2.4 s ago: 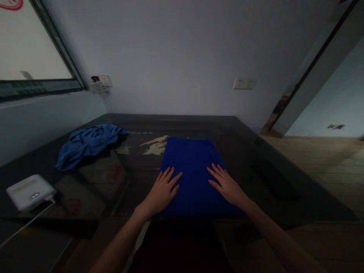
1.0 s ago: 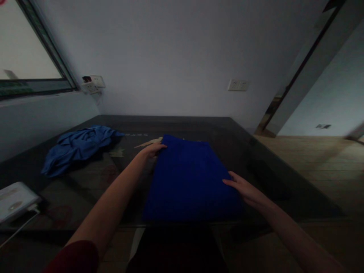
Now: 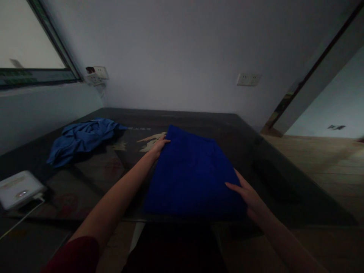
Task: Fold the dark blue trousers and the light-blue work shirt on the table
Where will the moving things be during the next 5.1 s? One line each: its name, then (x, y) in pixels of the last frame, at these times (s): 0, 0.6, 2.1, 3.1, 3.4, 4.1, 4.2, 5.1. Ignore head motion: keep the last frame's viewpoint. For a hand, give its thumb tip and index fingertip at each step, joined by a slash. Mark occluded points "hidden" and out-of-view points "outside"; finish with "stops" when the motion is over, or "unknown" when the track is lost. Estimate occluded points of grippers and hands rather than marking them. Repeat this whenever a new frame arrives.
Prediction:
dark blue trousers: (192, 173) (216, 143) (248, 145) (245, 142) stops
left hand: (171, 142)/(172, 136) (193, 119)/(191, 113) (241, 136)/(243, 132) (247, 146)/(248, 141) (247, 144)/(247, 141) (249, 156)/(252, 149) (247, 153)/(250, 148) (105, 131)/(106, 125)
right hand: (225, 181)/(227, 166) (248, 139)/(246, 129) (264, 140)/(266, 135) (256, 143)/(256, 138) unknown

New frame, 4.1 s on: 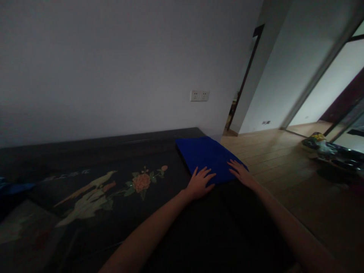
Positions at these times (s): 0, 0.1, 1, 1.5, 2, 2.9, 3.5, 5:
light-blue work shirt: (13, 191) (13, 191) (13, 191) outside outside (116, 208) (105, 218) outside
left hand: (214, 185)/(216, 175) (211, 183)/(214, 174) outside outside outside (40, 198)/(37, 188) outside/(75, 266) outside
right hand: (230, 170)/(227, 163) (231, 169)/(228, 163) (73, 219)/(60, 220) outside (17, 199)/(18, 186) (166, 169)/(166, 160) (176, 194)/(171, 189) outside

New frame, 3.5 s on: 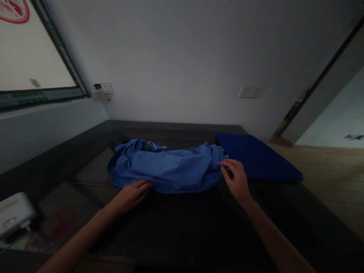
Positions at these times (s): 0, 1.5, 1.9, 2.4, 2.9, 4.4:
light-blue work shirt: (169, 168) (172, 213) (177, 209) (175, 207) (178, 206) (176, 187)
left hand: (145, 191)/(153, 188) (132, 241)/(139, 239) (147, 167)/(152, 165) (133, 178)/(140, 168) (132, 156)/(134, 152) (145, 129)/(144, 126)
right hand: (222, 168)/(217, 163) (246, 258)/(243, 247) (200, 159)/(195, 158) (198, 165)/(194, 159) (209, 152)/(211, 151) unknown

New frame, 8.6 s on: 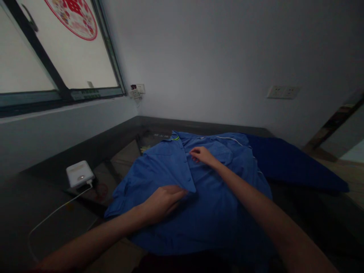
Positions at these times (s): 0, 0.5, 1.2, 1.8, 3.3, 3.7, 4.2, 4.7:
light-blue work shirt: (196, 193) (196, 192) (198, 196) (198, 194) (200, 195) (200, 193) (201, 184) (194, 177)
right hand: (190, 153)/(188, 154) (176, 143)/(174, 141) (196, 143)/(194, 143) (185, 155)/(186, 151) (185, 155)/(186, 151) (185, 152)/(186, 150) (186, 140)/(189, 139) (188, 131)/(188, 131)

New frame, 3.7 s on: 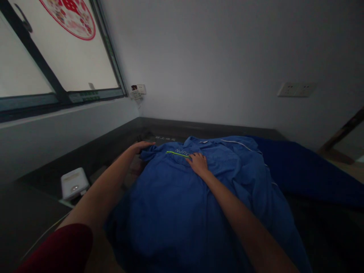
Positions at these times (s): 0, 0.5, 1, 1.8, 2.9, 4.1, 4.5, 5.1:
light-blue work shirt: (205, 203) (205, 193) (197, 185) (197, 185) (200, 191) (195, 200) (193, 195) (190, 189)
left hand: (158, 143)/(154, 148) (151, 153)/(151, 152) (150, 141)/(150, 135) (143, 145)/(145, 144) (90, 204)/(104, 198) (158, 229)/(169, 224) (202, 170)/(204, 164) (201, 172)/(202, 165)
right hand: (187, 159)/(189, 156) (189, 144)/(192, 143) (191, 134)/(190, 134) (191, 139)/(191, 135) (194, 206)/(191, 189) (225, 234)/(216, 221) (277, 190)/(281, 195) (334, 166)/(335, 167)

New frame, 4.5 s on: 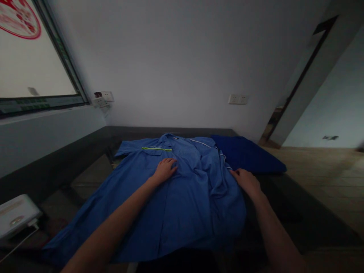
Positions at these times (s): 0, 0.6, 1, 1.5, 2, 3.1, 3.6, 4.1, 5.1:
light-blue work shirt: (171, 193) (167, 189) (171, 197) (171, 197) (169, 198) (165, 192) (177, 191) (164, 193) (160, 196)
left hand: (177, 169)/(178, 163) (176, 171)/(177, 165) (176, 171)/(177, 165) (176, 171)/(177, 164) (176, 171)/(177, 165) (204, 143)/(202, 141) (183, 129)/(183, 128) (171, 150)/(171, 149) (175, 151)/(176, 147)
right hand: (231, 172)/(235, 176) (256, 148)/(257, 149) (278, 177)/(274, 179) (256, 176)/(261, 178) (241, 167)/(235, 156) (176, 224)/(172, 219) (189, 222)/(182, 218) (165, 250)/(163, 247) (200, 229)/(193, 223)

